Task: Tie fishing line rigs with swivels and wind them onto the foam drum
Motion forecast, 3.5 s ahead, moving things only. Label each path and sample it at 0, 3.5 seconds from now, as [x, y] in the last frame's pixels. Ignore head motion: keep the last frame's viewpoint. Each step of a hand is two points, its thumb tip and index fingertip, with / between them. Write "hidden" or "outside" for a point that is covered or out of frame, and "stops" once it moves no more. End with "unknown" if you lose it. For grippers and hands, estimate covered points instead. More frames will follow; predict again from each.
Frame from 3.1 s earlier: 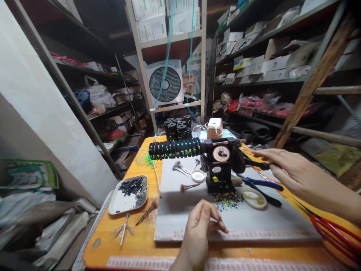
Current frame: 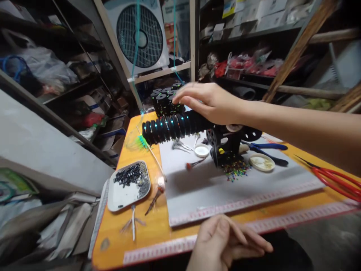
right hand: [182, 101]/[175, 108] [216, 230]/[211, 232]

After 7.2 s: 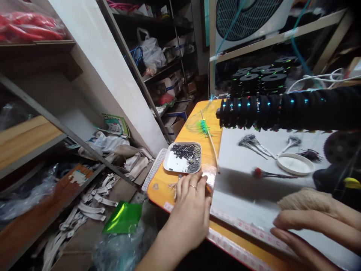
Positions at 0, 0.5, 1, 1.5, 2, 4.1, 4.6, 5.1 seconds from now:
gray-tipped pale line bundle: [176, 185] [202, 196] [250, 217] [269, 227] [231, 212] hidden hidden [233, 205]
left hand: [202, 197]/[210, 181] [177, 183]/[175, 188] [242, 217]/[242, 217] [272, 226]/[270, 237] [233, 213]/[235, 228] [191, 161]/[186, 165] [186, 159]/[186, 160] [270, 218]/[249, 225]

